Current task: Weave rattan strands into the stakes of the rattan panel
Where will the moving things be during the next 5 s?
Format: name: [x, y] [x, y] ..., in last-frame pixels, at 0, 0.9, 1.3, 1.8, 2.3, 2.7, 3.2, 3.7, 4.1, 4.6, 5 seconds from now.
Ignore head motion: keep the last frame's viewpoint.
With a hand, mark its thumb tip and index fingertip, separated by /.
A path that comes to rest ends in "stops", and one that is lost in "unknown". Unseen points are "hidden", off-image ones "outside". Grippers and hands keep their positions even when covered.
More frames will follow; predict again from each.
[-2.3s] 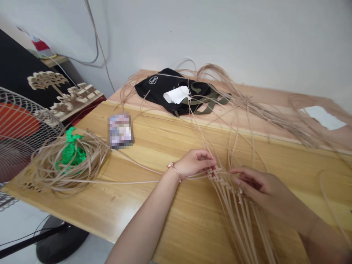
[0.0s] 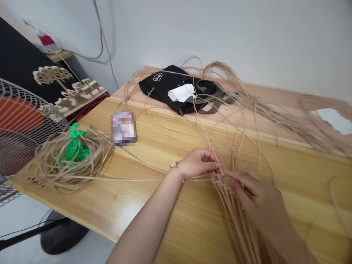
woven rattan panel with stakes: [227, 191] [228, 191] [227, 192] [226, 193] [225, 193] [226, 193] [230, 192] [245, 197] [275, 211] [270, 215] [267, 209]
long rattan weaving strand: [216, 155] [217, 155] [218, 155] [218, 155] [218, 155] [219, 156] [222, 155] [235, 157] [267, 168] [258, 173] [257, 166]
left hand: [226, 165]/[220, 168] [226, 164]/[222, 168] [227, 166]/[221, 167] [226, 167]/[220, 167] [227, 165]/[220, 166] [227, 168]/[222, 167] [227, 169]/[225, 164] [235, 176]/[222, 161] [281, 198]/[258, 191] [276, 207]/[258, 195] [261, 197]/[251, 191]
right hand: [235, 180]/[224, 174] [235, 179]/[229, 174] [233, 181]/[228, 179] [234, 182]/[229, 181] [234, 183]/[230, 182] [234, 182]/[229, 178] [238, 179]/[229, 174] [249, 177]/[238, 176] [282, 189]/[269, 189] [276, 199]/[258, 193] [278, 203]/[263, 198]

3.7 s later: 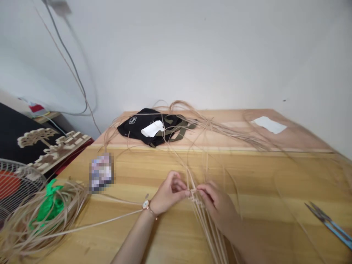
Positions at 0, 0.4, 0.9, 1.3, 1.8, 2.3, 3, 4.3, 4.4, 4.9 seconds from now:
woven rattan panel with stakes: [201, 210] [216, 216] [220, 221] [217, 216] [216, 217] [218, 219] [221, 221] stops
long rattan weaving strand: [190, 176] [204, 180] [206, 186] [207, 179] [207, 180] [207, 182] [208, 182] [208, 183] [208, 183] [205, 188]
left hand: [189, 193]/[182, 182] [209, 203]/[204, 201] [217, 212]/[211, 205] [211, 206]/[207, 203] [212, 207]/[207, 205] [214, 209]/[207, 206] [215, 211]/[209, 207] [213, 215]/[211, 206] stops
right hand: [202, 191]/[197, 192] [218, 194]/[211, 197] [224, 204]/[212, 203] [223, 208]/[215, 207] [220, 208]/[216, 204] [219, 208]/[216, 202] [219, 204]/[217, 206] [220, 207]/[216, 205] [219, 209]/[215, 206] [223, 208]/[212, 205]

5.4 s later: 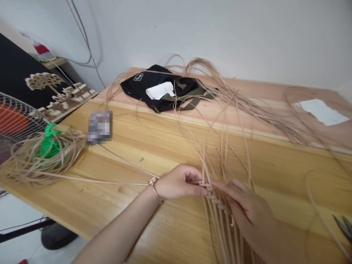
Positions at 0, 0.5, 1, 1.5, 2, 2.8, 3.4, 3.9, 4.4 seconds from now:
woven rattan panel with stakes: [218, 206] [218, 206] [216, 205] [214, 207] [214, 207] [215, 216] [217, 222] [215, 217] [217, 215]
long rattan weaving strand: [206, 168] [201, 167] [199, 167] [199, 167] [195, 173] [197, 176] [202, 185] [211, 193] [212, 193]
left hand: [208, 195]/[210, 188] [210, 194]/[210, 188] [212, 181]/[207, 176] [203, 172]/[202, 169] [198, 164]/[194, 163] [198, 164]/[198, 169] [208, 197]/[206, 189] [210, 188]/[205, 185] [204, 177]/[192, 171]
right hand: [229, 195]/[210, 184] [229, 193]/[211, 183] [227, 194]/[209, 182] [222, 193]/[207, 185] [220, 194]/[209, 189] [219, 195]/[216, 200] [221, 191]/[219, 198] [222, 194]/[216, 194] [222, 194]/[218, 195]

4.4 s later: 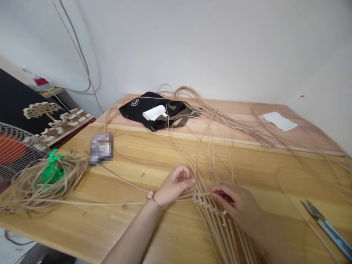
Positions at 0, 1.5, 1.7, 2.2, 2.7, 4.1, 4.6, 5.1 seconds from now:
woven rattan panel with stakes: [211, 211] [211, 209] [198, 195] [198, 200] [200, 203] [201, 205] [203, 204] [201, 201]
long rattan weaving strand: [206, 194] [204, 185] [198, 174] [197, 180] [196, 183] [189, 170] [202, 179] [202, 175]
left hand: [197, 180]/[188, 177] [202, 190]/[199, 181] [189, 175]/[187, 166] [190, 189]/[189, 172] [192, 194]/[192, 170] [192, 198]/[193, 169] [191, 189]/[195, 180] [191, 181]/[192, 179]
right hand: [214, 193]/[211, 196] [213, 187]/[208, 186] [211, 184]/[204, 178] [212, 183]/[201, 179] [207, 183]/[197, 179] [198, 175]/[191, 175] [220, 176]/[214, 178] [214, 184]/[213, 193]

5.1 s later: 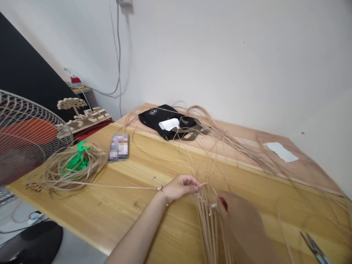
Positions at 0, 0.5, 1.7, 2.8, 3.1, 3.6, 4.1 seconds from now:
woven rattan panel with stakes: [209, 210] [209, 206] [209, 207] [212, 213] [212, 216] stops
long rattan weaving strand: [211, 187] [199, 186] [200, 196] [208, 191] [200, 183] stops
left hand: [202, 190]/[201, 189] [201, 187]/[199, 189] [202, 191]/[201, 193] [203, 190]/[200, 193] [200, 193]/[200, 195] [202, 196]/[200, 197] [203, 197]/[200, 197]
right hand: [220, 198]/[219, 206] [196, 204]/[192, 191] [200, 209]/[196, 201] [211, 189]/[214, 188] [202, 179]/[201, 177] [201, 178]/[199, 178] [207, 183]/[195, 180]

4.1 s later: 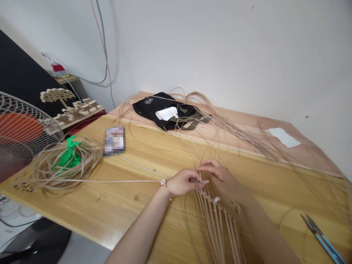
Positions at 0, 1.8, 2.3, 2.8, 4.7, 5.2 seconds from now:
woven rattan panel with stakes: [216, 207] [213, 204] [213, 205] [212, 196] [211, 209] [208, 210]
long rattan weaving strand: [201, 175] [220, 199] [228, 220] [205, 182] [221, 190] [205, 185]
right hand: [210, 173]/[197, 171] [234, 213]/[229, 212] unknown

